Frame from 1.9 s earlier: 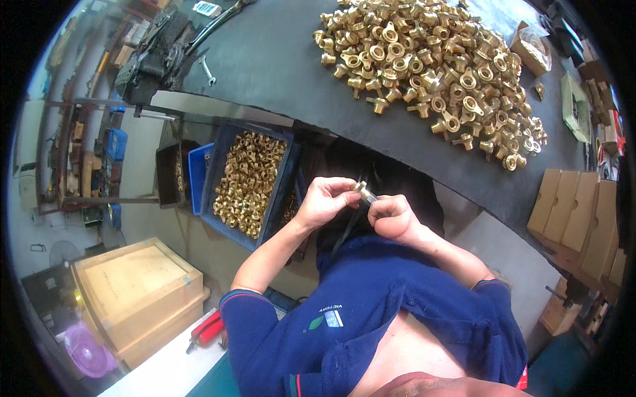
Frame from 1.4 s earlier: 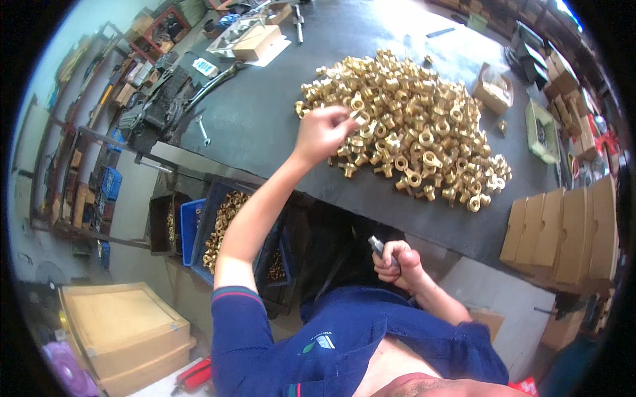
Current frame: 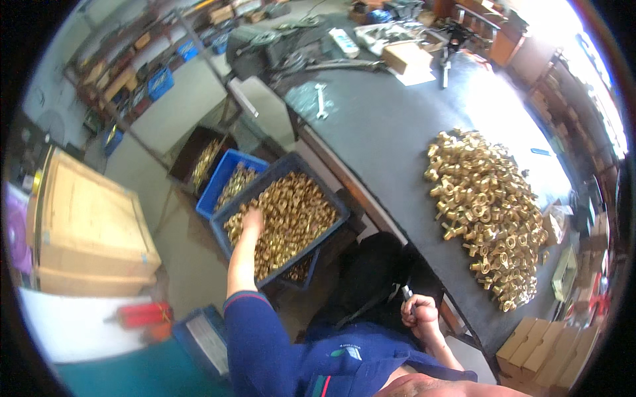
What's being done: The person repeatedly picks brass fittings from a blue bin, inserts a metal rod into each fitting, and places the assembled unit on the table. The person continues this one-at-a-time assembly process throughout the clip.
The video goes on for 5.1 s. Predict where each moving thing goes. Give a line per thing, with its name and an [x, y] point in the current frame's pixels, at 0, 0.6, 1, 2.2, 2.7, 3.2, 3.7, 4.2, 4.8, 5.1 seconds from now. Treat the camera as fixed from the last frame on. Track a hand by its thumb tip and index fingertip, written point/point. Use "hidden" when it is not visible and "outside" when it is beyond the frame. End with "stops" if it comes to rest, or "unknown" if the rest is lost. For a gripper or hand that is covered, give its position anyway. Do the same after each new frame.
steel rod tool: [408, 295] [402, 296] [399, 296] [449, 303] [450, 312] [428, 304] [409, 293] [408, 295] [390, 298] [402, 302]
brass fitting: hidden hidden hidden hidden hidden hidden hidden hidden [374, 272] [397, 288]
left hand: [258, 221]/[255, 213] [256, 220]/[257, 219] [255, 214]/[252, 212] [446, 243]/[447, 243] [509, 176]/[510, 173] [269, 215]/[270, 205] [264, 225]/[264, 222] [265, 234]/[259, 226] [367, 276]/[372, 274] [391, 293]/[397, 290]
right hand: [411, 316]/[409, 312] [403, 316]/[399, 313] [399, 314]/[395, 312] [460, 310]/[452, 321] [455, 330]/[446, 331] [440, 315]/[429, 321] [410, 314]/[409, 312] [408, 316]/[407, 314] [390, 326]/[387, 322] [398, 326]/[396, 323]

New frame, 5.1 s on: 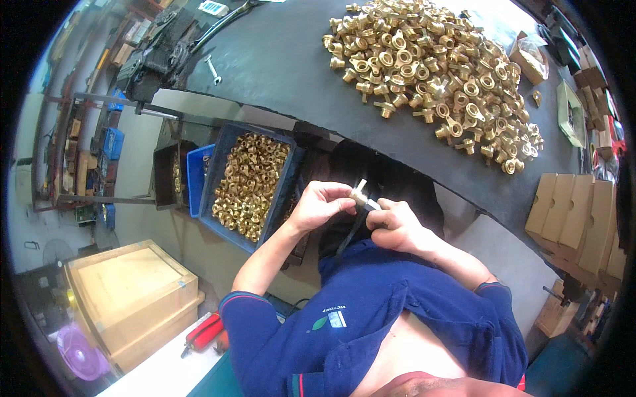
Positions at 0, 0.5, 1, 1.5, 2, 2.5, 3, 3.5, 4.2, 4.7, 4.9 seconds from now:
steel rod tool: [373, 205] [407, 192] [422, 197] [380, 201] [219, 332] [361, 198] [388, 198] [349, 199] [373, 190] [380, 182] [402, 178]
brass fitting: [358, 194] [391, 79] [403, 7] hidden hidden hidden hidden hidden hidden hidden hidden
brass fitting: hidden hidden hidden hidden hidden hidden [245, 208] [331, 191] [358, 179] [355, 155] [352, 100]
left hand: [353, 202]/[359, 195] [385, 82]/[385, 83] [410, 11]/[407, 1] [245, 197]/[241, 188] [256, 217]/[252, 212] [260, 220]/[256, 213] [243, 208]/[246, 204] [332, 201]/[335, 187] [351, 189]/[350, 179] [349, 161]/[354, 155] [346, 108]/[353, 105]
right hand: [380, 233]/[376, 231] [417, 217]/[416, 217] [430, 224]/[426, 221] [390, 232]/[384, 226] [258, 307]/[259, 291] [376, 231]/[364, 222] [396, 230]/[391, 223] [366, 228]/[360, 223] [380, 218]/[376, 213] [407, 183]/[400, 205] [419, 198]/[415, 202]

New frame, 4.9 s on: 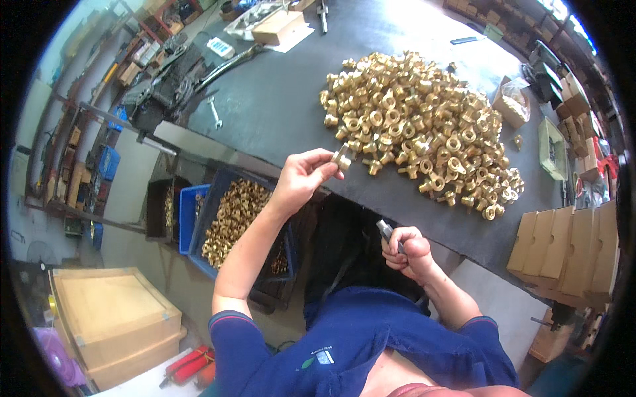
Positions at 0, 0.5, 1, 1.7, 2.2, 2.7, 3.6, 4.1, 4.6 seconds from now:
steel rod tool: [386, 231] [413, 233] [387, 241] [371, 243] [369, 251] [346, 256] [369, 241] [425, 226] [418, 226]
brass fitting: [342, 159] [409, 55] hidden hidden hidden hidden hidden hidden hidden
brass fitting: hidden hidden hidden hidden hidden [261, 237] [360, 228] [421, 211] [410, 118]
left hand: [336, 167]/[343, 164] [410, 63]/[406, 55] [242, 150]/[240, 138] [250, 252]/[251, 249] [247, 259]/[249, 257] [257, 237]/[263, 236] [355, 230]/[360, 229] [423, 211]/[424, 213] [410, 117]/[410, 119]
right hand: [401, 249]/[397, 252] [423, 256]/[420, 256] [401, 251]/[397, 259] [384, 263]/[378, 262] [383, 271]/[375, 269] [360, 277]/[351, 277] [383, 252]/[384, 255] [447, 235]/[441, 245] [416, 255]/[419, 253]

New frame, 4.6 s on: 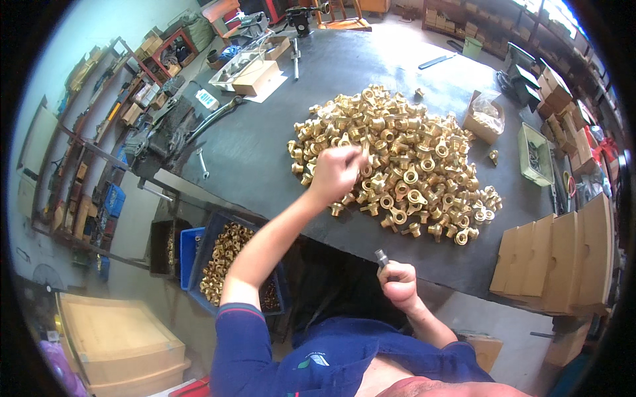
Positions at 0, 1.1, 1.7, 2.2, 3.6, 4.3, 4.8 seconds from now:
steel rod tool: [383, 259] [356, 279] [350, 284] [349, 287] [357, 271] [381, 276] [351, 282]
left hand: [363, 157]/[364, 159] [226, 298]/[226, 294] [228, 297]/[227, 297] [226, 293]/[224, 291] [320, 224]/[325, 220] [393, 103]/[398, 99] [227, 279]/[226, 271]
right hand: [383, 286]/[386, 285] [367, 302]/[363, 301] [361, 308]/[356, 305] [357, 310]/[353, 307] [377, 275]/[372, 288] [393, 296]/[390, 294] [362, 291]/[366, 296]

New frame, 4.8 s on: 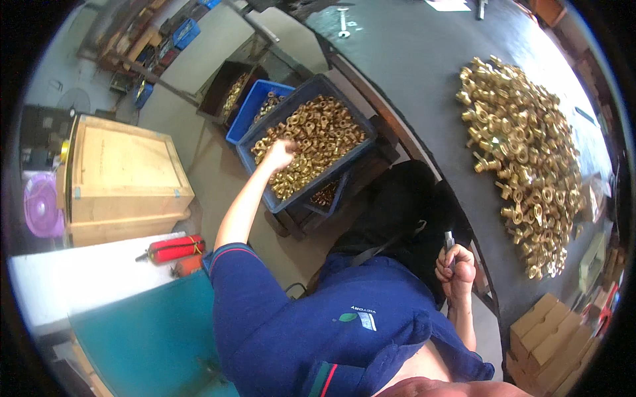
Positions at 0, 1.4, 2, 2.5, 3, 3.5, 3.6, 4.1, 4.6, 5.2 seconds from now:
steel rod tool: [449, 242] [424, 229] [452, 242] [457, 252] [452, 251] [427, 234] [425, 232] [424, 234] stops
brass fitting: hidden [418, 210] [450, 173] hidden hidden hidden hidden hidden hidden hidden
left hand: [295, 152]/[298, 142] [413, 210]/[416, 209] [449, 177]/[454, 178] [567, 123]/[563, 120] [448, 81]/[447, 73] [289, 169]/[290, 163] [291, 169]/[292, 164] [306, 174]/[307, 170] stops
right hand: [454, 259]/[451, 264] [415, 257]/[416, 253] [466, 253]/[455, 262] [450, 278]/[451, 273] [448, 277]/[447, 272] [430, 260]/[428, 256] [427, 258]/[426, 254] [424, 259]/[422, 254] stops

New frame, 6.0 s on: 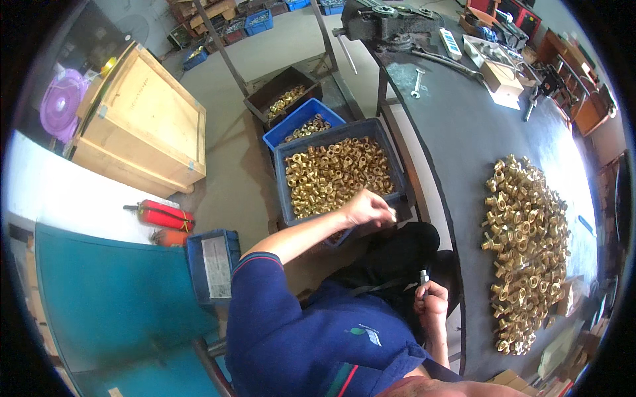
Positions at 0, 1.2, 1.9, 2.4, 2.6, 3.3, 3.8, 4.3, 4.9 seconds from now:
steel rod tool: [424, 280] [441, 289] [454, 313] [441, 306] [436, 296] [427, 281] [423, 281] [419, 283] [418, 289]
brass fitting: [392, 214] [444, 244] hidden hidden hidden hidden hidden hidden hidden
left hand: [392, 214]/[393, 214] [440, 249]/[444, 248] [566, 223]/[568, 225] [473, 142]/[477, 136] [334, 149]/[338, 142] [334, 162]/[329, 157] [335, 160]/[329, 155] [336, 177]/[334, 166] [337, 202]/[337, 198]
right hand: [422, 300]/[421, 296] [445, 302]/[440, 311] [440, 331]/[442, 328] [434, 323]/[436, 323] [430, 313]/[433, 312] [423, 299]/[424, 296] [419, 300]/[420, 296] [413, 304]/[415, 300] [412, 310]/[412, 305]

